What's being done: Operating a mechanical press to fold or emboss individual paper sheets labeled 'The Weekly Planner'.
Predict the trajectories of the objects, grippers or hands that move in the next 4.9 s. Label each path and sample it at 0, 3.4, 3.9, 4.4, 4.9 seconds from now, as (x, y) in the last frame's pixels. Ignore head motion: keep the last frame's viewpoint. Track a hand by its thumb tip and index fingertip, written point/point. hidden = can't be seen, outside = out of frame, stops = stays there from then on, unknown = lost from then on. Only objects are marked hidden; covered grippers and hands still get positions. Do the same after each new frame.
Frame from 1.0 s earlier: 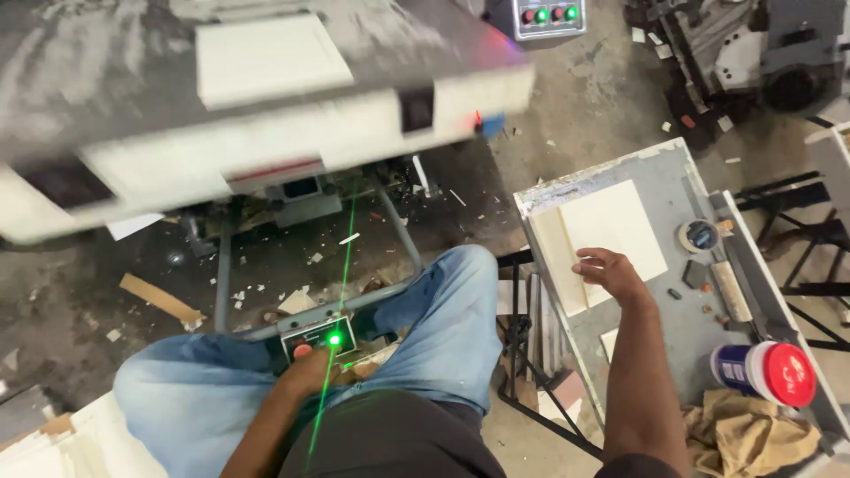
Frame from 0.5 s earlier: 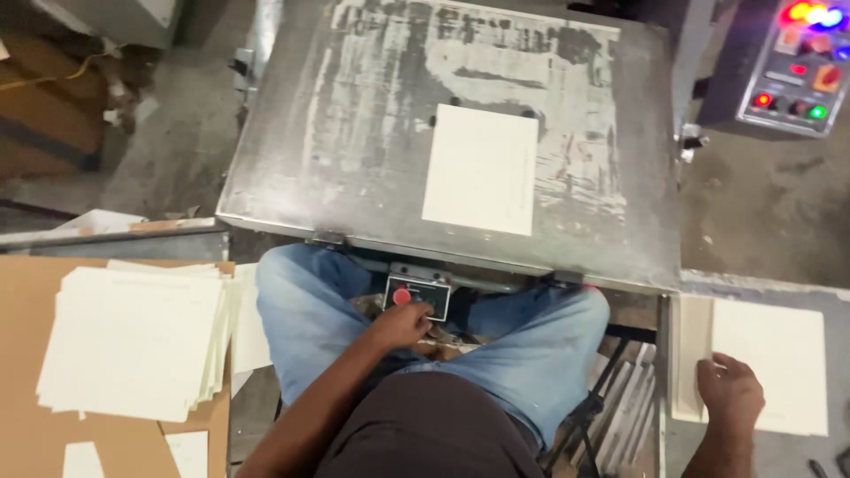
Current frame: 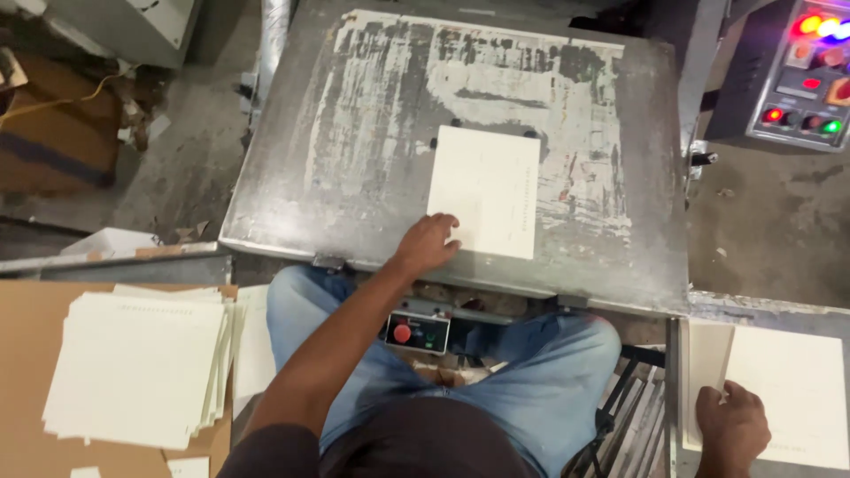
cream Weekly Planner sheets: (483, 191) (79, 387) (72, 388) (97, 414) (28, 423)
cream Weekly Planner sheets: (784, 396) hidden (547, 180) (551, 177) (519, 188)
left hand: (458, 244)/(455, 227) (191, 409)/(202, 398) (191, 412)/(203, 402) (140, 431)/(134, 432) (184, 405)/(167, 413)

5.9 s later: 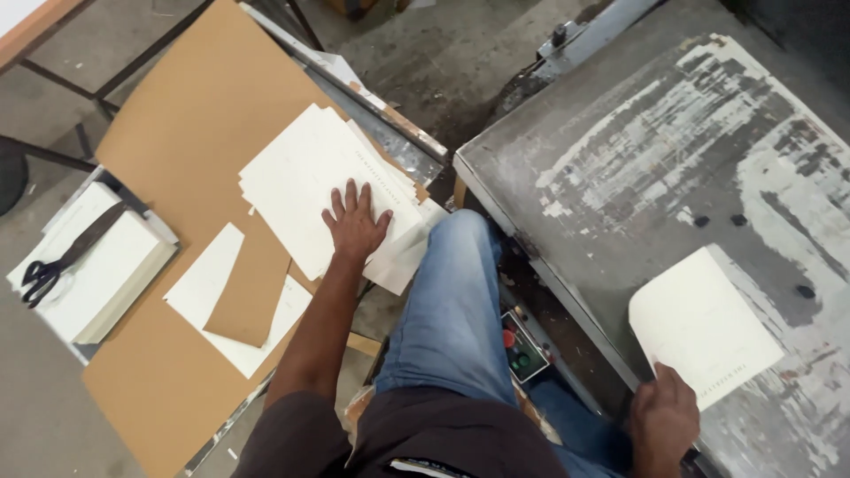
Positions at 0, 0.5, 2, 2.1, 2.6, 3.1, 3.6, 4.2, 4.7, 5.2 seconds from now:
cream Weekly Planner sheets: (704, 327) (710, 325) (673, 369) (680, 368) (699, 326) (692, 360) (695, 368) (733, 357) (680, 330) (684, 310)
left hand: (390, 215)/(366, 186) (364, 196)/(342, 163) (602, 359)/(609, 368) (607, 370)/(611, 375) (618, 265)/(627, 211) (631, 299)/(643, 291) (615, 301)/(623, 295) (707, 272)/(723, 259) (612, 324)/(601, 301) (613, 299)/(620, 281)
right hand: (653, 383)/(658, 366) (662, 384)/(667, 370) (662, 448)/(648, 429) (669, 434)/(675, 414) (706, 412)/(720, 401) (703, 419)/(727, 410) (737, 438)/(772, 429) (755, 449)/(750, 437) (672, 404)/(668, 397) (680, 386)/(673, 380)

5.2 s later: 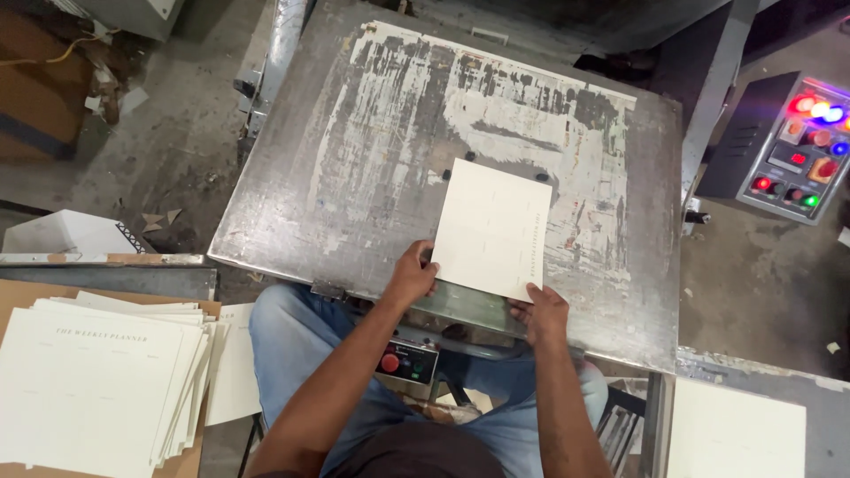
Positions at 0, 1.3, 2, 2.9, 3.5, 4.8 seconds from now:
left hand: (437, 265)/(434, 245) (414, 396)/(415, 389) (416, 397)/(417, 389) (415, 382)/(419, 371) (419, 382)/(419, 363) (428, 367)/(431, 355)
right hand: (532, 286)/(527, 282) (514, 264)/(537, 243) (503, 255)/(537, 233) (647, 377)/(676, 365) (680, 406)/(705, 392) (681, 405)/(703, 398)

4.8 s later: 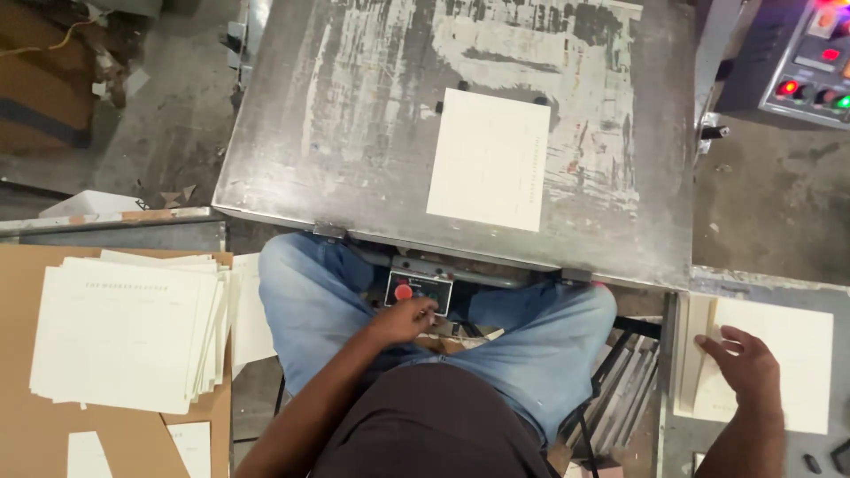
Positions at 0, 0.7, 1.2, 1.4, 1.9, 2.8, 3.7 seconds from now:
cream Weekly Planner sheets: (489, 159) (485, 167) (485, 166) (486, 167) (492, 190) (151, 259) (124, 309)
cream Weekly Planner sheets: (768, 364) (728, 346) stops
left hand: (433, 317)/(436, 306) (432, 221)/(430, 223) (428, 219)/(429, 222) (428, 220)/(429, 222) (429, 227)/(422, 236) (162, 330)/(157, 329) (216, 320)/(208, 318)
right hand: (697, 338)/(722, 331) (554, 222)/(541, 237) (544, 218)/(540, 232) (542, 217)/(539, 227) (535, 251)/(532, 252) (500, 252)/(497, 248) (498, 267)/(495, 259)

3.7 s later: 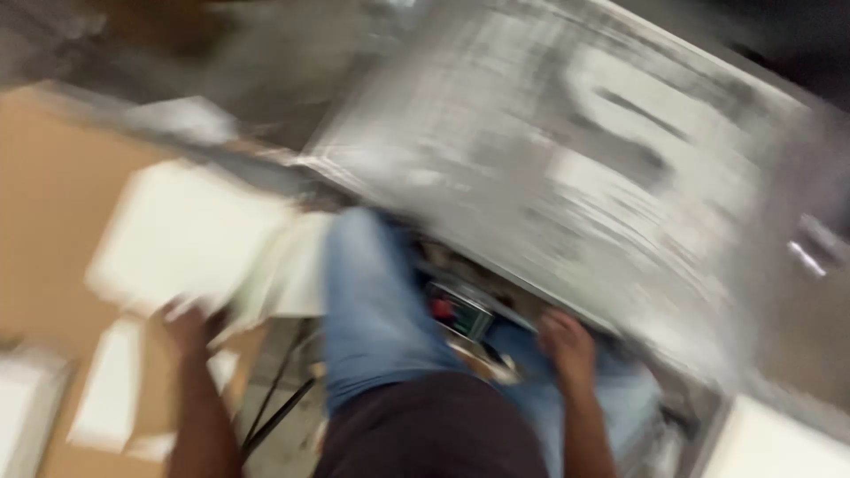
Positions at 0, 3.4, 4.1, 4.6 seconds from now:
cream Weekly Planner sheets: (186, 242) hidden (175, 284) (175, 284)
cream Weekly Planner sheets: (784, 447) (598, 339) (580, 311) (617, 293)
left hand: (263, 280)/(256, 276) (462, 330)/(470, 316) (502, 326)/(497, 319) (524, 231)/(520, 231)
right hand: (550, 323)/(547, 314) (526, 383)/(533, 360) (611, 355)/(621, 337) (644, 331)/(648, 316)

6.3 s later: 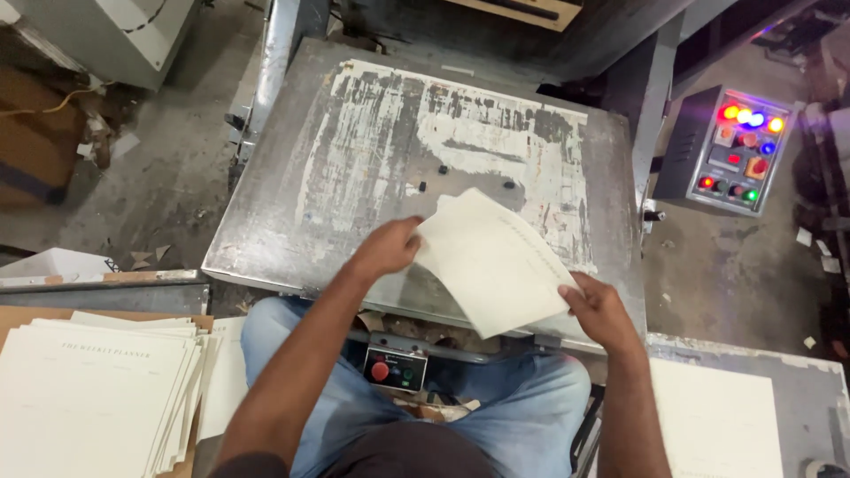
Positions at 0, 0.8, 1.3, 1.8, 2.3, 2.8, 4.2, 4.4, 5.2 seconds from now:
cream Weekly Planner sheets: (494, 262) (467, 245) (467, 244) (467, 246) (467, 246) (464, 251) (467, 228) (474, 221) hidden
left hand: (417, 239)/(422, 221) (418, 278)/(413, 259) (418, 280)/(415, 262) (416, 291)/(412, 264) (415, 291)/(412, 265) (404, 296)/(399, 274) (382, 396)/(392, 383) (384, 388)/(393, 372) (402, 378)/(412, 362)
right hand: (557, 293)/(554, 279) (505, 291)/(501, 287) (507, 278)/(511, 267) (506, 271)/(515, 259) (501, 257)/(512, 250) (486, 265)/(513, 254) (476, 236)/(506, 217) (488, 222)/(510, 207) (631, 408)/(678, 401)

